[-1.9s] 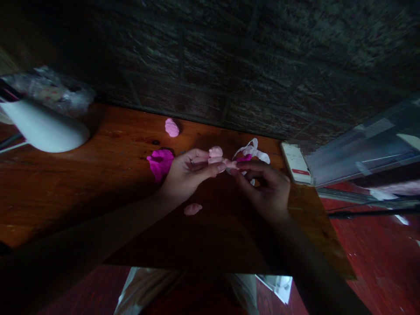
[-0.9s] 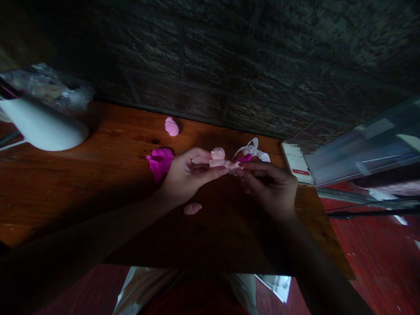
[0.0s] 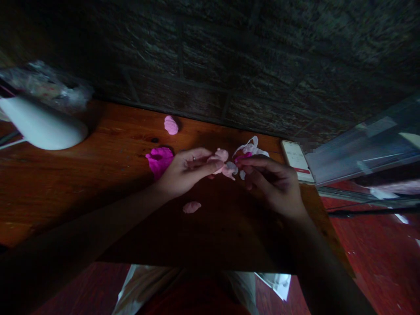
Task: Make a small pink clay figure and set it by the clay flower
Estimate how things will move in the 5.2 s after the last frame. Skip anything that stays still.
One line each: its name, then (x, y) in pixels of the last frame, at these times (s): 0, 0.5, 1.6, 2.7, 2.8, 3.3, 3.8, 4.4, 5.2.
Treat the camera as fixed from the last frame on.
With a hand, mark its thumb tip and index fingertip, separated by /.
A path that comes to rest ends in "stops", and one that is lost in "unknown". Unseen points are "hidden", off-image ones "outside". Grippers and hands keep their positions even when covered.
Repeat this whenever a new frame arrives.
pink clay figure: (222, 162) (226, 173) (225, 174) (221, 159) (219, 159) (218, 159) (220, 161) stops
left hand: (228, 164)/(221, 166) (231, 173)/(227, 178) (231, 168)/(226, 178) (225, 162)/(223, 158) (223, 162)/(219, 156) (224, 162)/(219, 157) (229, 170)/(219, 163) (231, 176)/(217, 165) (225, 167)/(224, 155)
right hand: (244, 171)/(237, 164) (234, 190)/(228, 184) (233, 186)/(229, 182) (240, 171)/(232, 161) (237, 171)/(233, 163) (233, 171)/(230, 165) (234, 171)/(231, 167) (231, 171)/(233, 171) (230, 174)/(233, 163)

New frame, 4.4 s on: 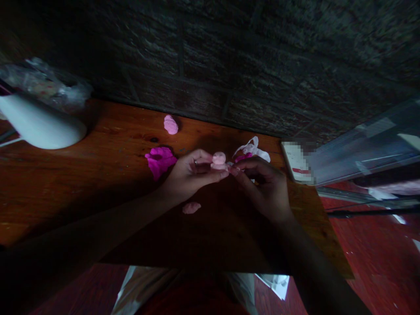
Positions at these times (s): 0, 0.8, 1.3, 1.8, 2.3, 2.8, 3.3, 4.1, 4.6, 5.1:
pink clay figure: (220, 163) (221, 163) (219, 162) (220, 165) (220, 159) (218, 160) (219, 162) (226, 171) (226, 155) (217, 163)
left hand: (230, 178)/(217, 166) (224, 169)/(223, 156) (228, 175)/(220, 162) (226, 166)/(225, 157) (224, 168)/(222, 152) (225, 168)/(219, 157) (229, 180)/(219, 160) (228, 176)/(230, 171) (228, 164)/(227, 148) (223, 172)/(218, 162)
right hand: (231, 172)/(232, 172) (230, 175)/(232, 165) (246, 170)/(248, 151) (236, 173)/(233, 169) (227, 178)/(224, 166) (229, 167)/(223, 172) (225, 173)/(220, 173) (257, 175)/(255, 188) (249, 175)/(247, 188) (232, 202)/(232, 209)

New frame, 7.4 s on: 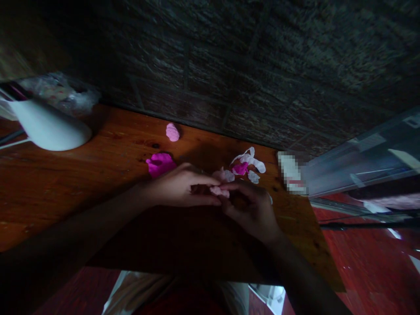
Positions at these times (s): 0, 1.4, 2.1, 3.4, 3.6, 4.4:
pink clay figure: (220, 176) (221, 179) (213, 154) (218, 162) stops
small oval pale pink clay piece: (220, 192) (243, 178) (239, 188) (229, 182) (232, 184) (227, 178)
left hand: (218, 203)/(225, 195) (219, 187)/(227, 172) (211, 158)/(214, 148) (220, 173)/(222, 157) (219, 174)/(219, 159) (223, 170)/(221, 159)
right hand: (219, 199)/(217, 191) (241, 185)/(241, 168) (227, 194)/(230, 188) (228, 188)/(227, 177) (231, 184)/(228, 179) (229, 184)/(225, 177)

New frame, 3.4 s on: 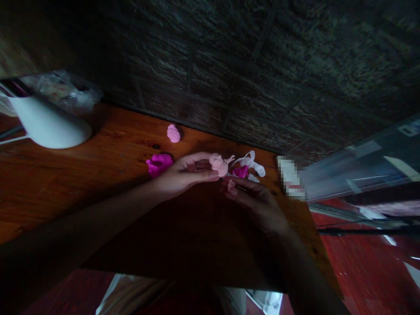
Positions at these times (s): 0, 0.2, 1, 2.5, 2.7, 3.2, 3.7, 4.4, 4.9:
left hand: (221, 175)/(224, 159) (220, 177)/(221, 162) (224, 173)/(222, 162) (227, 182)/(216, 173) (227, 180)/(217, 172) (225, 180)/(216, 168) (227, 183)/(216, 172) (226, 179)/(214, 170) (226, 185)/(217, 171)
right hand: (229, 191)/(228, 180) (233, 187)/(229, 182) (230, 188)/(226, 180) (228, 189)/(227, 186) (228, 188)/(227, 184) (227, 183)/(227, 178) (229, 187)/(230, 182) stops

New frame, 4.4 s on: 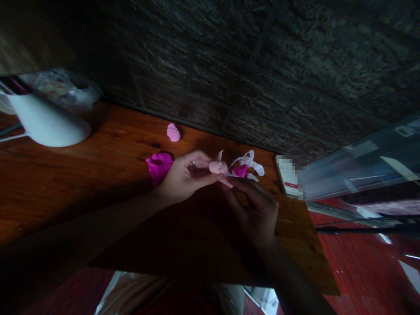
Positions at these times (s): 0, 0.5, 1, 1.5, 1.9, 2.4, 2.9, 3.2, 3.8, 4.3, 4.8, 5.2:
pink clay figure: (219, 167) (222, 168) (218, 162) (221, 161) (223, 164) (233, 172) (232, 173) (234, 173) (235, 171) (233, 173) (233, 173) (238, 173)
left hand: (225, 178)/(213, 169) (225, 184)/(216, 170) (224, 179)/(215, 161) (221, 171)/(221, 158) (215, 166)/(218, 159) (226, 178)/(226, 175) (223, 181)/(223, 178) (224, 180)/(224, 175) (224, 173)/(226, 174) (226, 175)/(222, 179) (228, 175)/(222, 176) (225, 181)/(226, 176)
right hand: (226, 189)/(222, 179) (227, 188)/(228, 181) (234, 186)/(233, 174) (229, 190)/(223, 181) (226, 184)/(232, 174) (227, 181)/(231, 170) (225, 182)/(229, 170) (225, 182)/(230, 169) (226, 182)/(233, 169) stops

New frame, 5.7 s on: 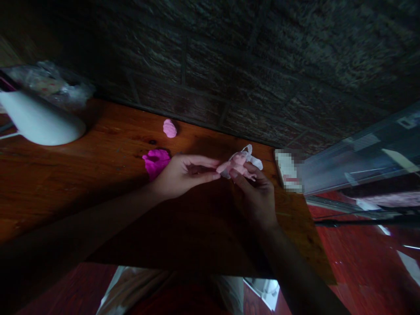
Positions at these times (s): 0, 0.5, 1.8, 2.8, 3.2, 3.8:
left hand: (222, 178)/(224, 167) (222, 171)/(222, 170) (221, 174)/(223, 167) (218, 169)/(222, 165) (215, 168)/(217, 167) (222, 168)/(224, 164)

